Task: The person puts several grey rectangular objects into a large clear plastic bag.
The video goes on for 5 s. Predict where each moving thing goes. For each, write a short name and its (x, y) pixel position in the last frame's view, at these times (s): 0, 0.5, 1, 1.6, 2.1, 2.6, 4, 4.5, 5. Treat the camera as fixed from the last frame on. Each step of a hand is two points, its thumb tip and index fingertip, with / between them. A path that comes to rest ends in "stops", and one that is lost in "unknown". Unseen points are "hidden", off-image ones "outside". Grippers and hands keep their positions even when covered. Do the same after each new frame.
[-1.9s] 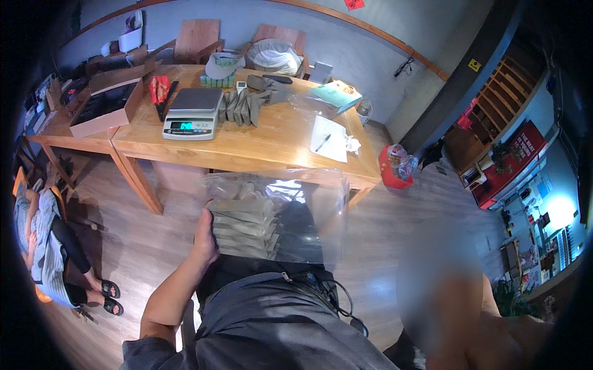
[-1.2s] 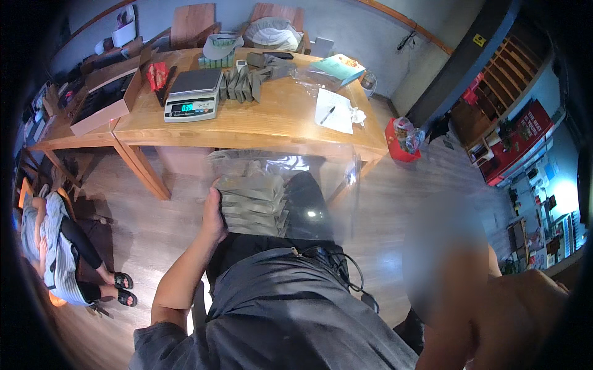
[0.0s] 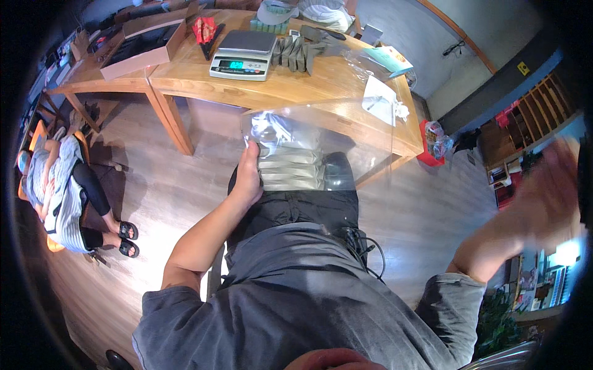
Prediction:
large clear plastic bag of grey packets: (317, 150) (297, 131) (282, 129) (294, 129) (318, 147) (318, 149) (327, 162) (332, 166) (339, 178)
grey rectangular packet: (309, 57) (309, 57) (309, 57) (368, 61) (435, 143) (420, 149) (371, 164) (360, 162) (315, 156)
left hand: (247, 143)/(270, 141) (233, 143)/(247, 138) (225, 149)/(236, 143) (227, 147)/(244, 143) (244, 144)/(262, 138) (242, 145)/(262, 138) (257, 148)/(274, 139) (261, 147)/(281, 144) (270, 159)/(286, 142)

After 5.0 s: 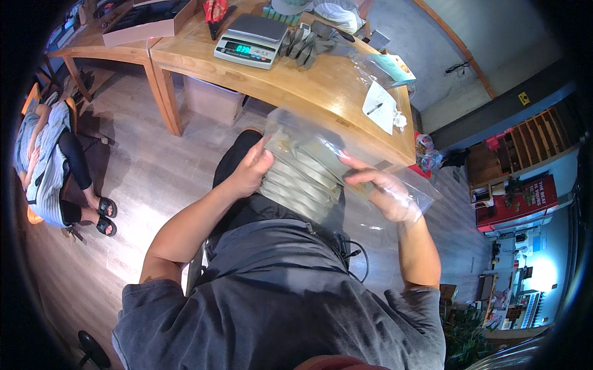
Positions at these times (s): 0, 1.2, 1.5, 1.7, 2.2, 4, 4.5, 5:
large clear plastic bag of grey packets: (335, 179) (319, 160) (306, 158) (312, 159) (311, 160) (310, 152) (292, 138) (282, 130)
grey rectangular packet: (320, 155) (292, 132) (276, 132) (281, 133) (284, 133) (285, 130) (266, 125) (248, 122)
left hand: (269, 151)/(284, 135) (246, 128)/(268, 127) (233, 129)/(252, 130) (240, 128)/(261, 130) (240, 127)/(265, 130) (242, 128)/(264, 126) (225, 135)/(233, 130) (216, 131)/(230, 129)
right hand: (370, 199)/(347, 184) (446, 176)/(435, 166) (435, 334)/(413, 329) outside outside unknown

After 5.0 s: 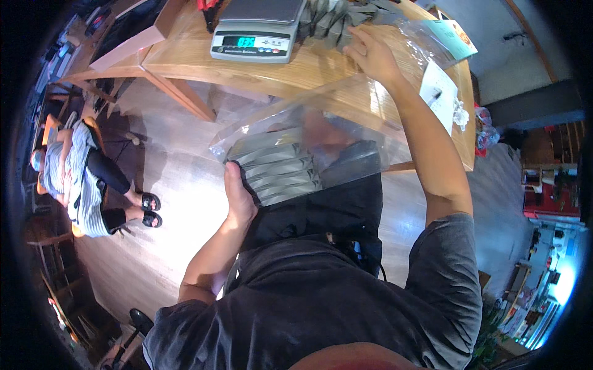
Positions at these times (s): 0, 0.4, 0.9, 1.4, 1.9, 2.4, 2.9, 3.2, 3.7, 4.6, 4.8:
large clear plastic bag of grey packets: (310, 143) (311, 143) (337, 153) (344, 175) (343, 175) (345, 187) (352, 190) (358, 197) (358, 202) (339, 162) (333, 158)
grey rectangular packet: (266, 142) (275, 135) (306, 137) (311, 154) (309, 153) (311, 160) hidden hidden hidden hidden hidden
grey rectangular packet: (347, 33) (356, 32) (474, 149) (463, 163) (412, 172) (384, 180) (370, 169) (339, 170) (332, 176) (294, 143) (287, 146)
left hand: (228, 162)/(249, 146) (228, 155)/(242, 139) (261, 147)/(277, 138) (265, 157)/(284, 150) (266, 153)/(290, 152) (278, 154)/(298, 158) (289, 160)/(306, 161) (301, 168)/(315, 163) (301, 172)/(319, 166) (252, 143)/(288, 141) (245, 145)/(280, 138)
right hand: (348, 47)/(354, 29) (358, 33)/(369, 32) (465, 154)/(467, 141) (455, 173)/(461, 154) (426, 188)/(431, 163) (409, 206)/(406, 177) (405, 194)/(398, 171) (376, 202)/(364, 178) (364, 209)/(348, 192) (398, 67)/(396, 55) (343, 50)/(348, 33)

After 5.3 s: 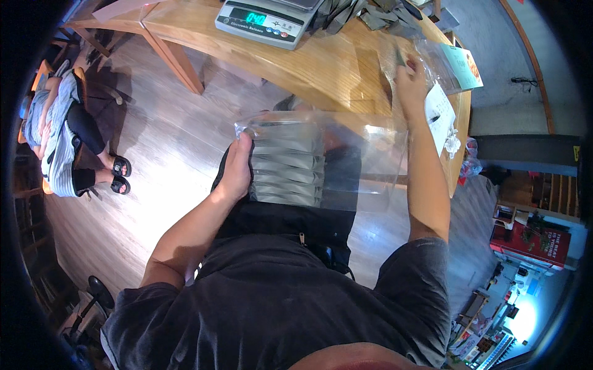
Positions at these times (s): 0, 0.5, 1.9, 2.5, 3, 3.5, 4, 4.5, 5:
large clear plastic bag of grey packets: (321, 161) (314, 165) (329, 184) (333, 187) (331, 188) (324, 192) (329, 194) (332, 194) (331, 199)
grey rectangular packet: (287, 131) (287, 134) (300, 154) (299, 151) (298, 151) hidden hidden hidden hidden
grey rectangular packet: (401, 61) (447, 180) (395, 186) (401, 208) (389, 205) (389, 210) (383, 211) (387, 210) (370, 208)
left hand: (241, 132)/(267, 125) (244, 133)/(268, 134) (251, 143)/(279, 141) (251, 142)/(278, 139) (249, 145)/(277, 139) (256, 158)/(280, 136) (257, 166)/(284, 143) (266, 164)/(286, 144) (268, 167)/(291, 150)
right hand: (401, 67)/(408, 56) (456, 194)/(444, 164) (417, 198)/(398, 181) (431, 212)/(409, 203) (423, 213)/(404, 205) (408, 231)/(387, 222) (412, 229)/(374, 217) (416, 242)/(389, 218) (396, 220)/(356, 223)

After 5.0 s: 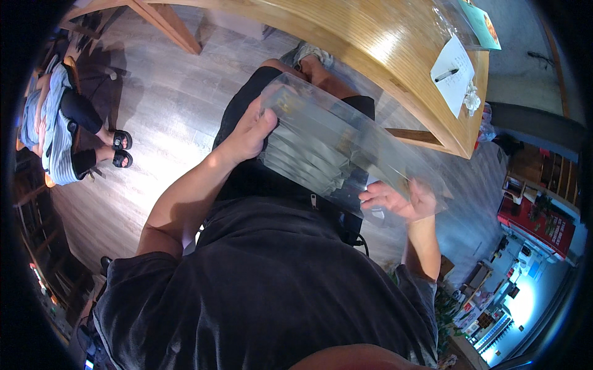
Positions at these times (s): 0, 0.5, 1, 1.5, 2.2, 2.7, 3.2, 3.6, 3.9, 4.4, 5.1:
large clear plastic bag of grey packets: (345, 151) (343, 148) (342, 146) (345, 154) (336, 140) (328, 104) (312, 92) (315, 95) (317, 105) (326, 112) (316, 107)
grey rectangular packet: (389, 163) (393, 153) (380, 146) (360, 145) (313, 108) (266, 77) (256, 75) (265, 69) (280, 74) (289, 78) (272, 73)
grey rectangular packet: hidden hidden hidden hidden hidden outside outside outside outside (389, 56) (447, 68)
left hand: (269, 112)/(297, 95) (266, 109)/(296, 93) (261, 109)/(294, 92) (279, 128)/(302, 94) (251, 97)/(276, 81) (221, 72)/(265, 69) (211, 75)/(247, 68) (219, 78)/(253, 69) (228, 81)/(250, 67) (249, 80)/(271, 72) (224, 78)/(254, 70)
right hand: (416, 178)/(371, 179) (442, 171)/(385, 166) (435, 173)/(381, 164) (403, 168)/(377, 184) (395, 168)/(374, 181) (486, 70)/(469, 58) outside outside outside (413, 53)/(423, 36) (462, 87)/(458, 73)

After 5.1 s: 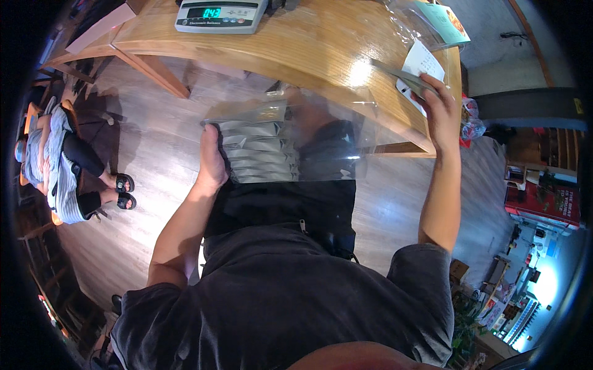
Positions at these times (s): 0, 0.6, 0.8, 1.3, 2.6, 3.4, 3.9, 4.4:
large clear plastic bag of grey packets: (292, 139) (292, 138) (290, 143) (296, 151) (303, 165) (310, 166) (317, 171) (316, 173)
grey rectangular packet: (248, 114) (248, 114) (252, 119) (259, 126) (263, 133) hidden hidden hidden
grey rectangular packet: (403, 77) (413, 148) (399, 149) (366, 148) (342, 168) (309, 147) (288, 136) (283, 132)
left hand: (206, 124)/(232, 113) (201, 128)/(221, 110) (203, 136)/(220, 111) (212, 133)/(237, 118) (223, 139)/(250, 124) (234, 143)/(253, 118) (244, 142)/(266, 127) (248, 126)/(271, 129)
right hand: (427, 90)/(422, 78) (441, 152)/(424, 150) (429, 151)/(415, 149) (399, 155)/(381, 148) (387, 194)/(375, 171) (379, 191)/(362, 154) (362, 195)/(340, 163) (355, 177)/(341, 171)

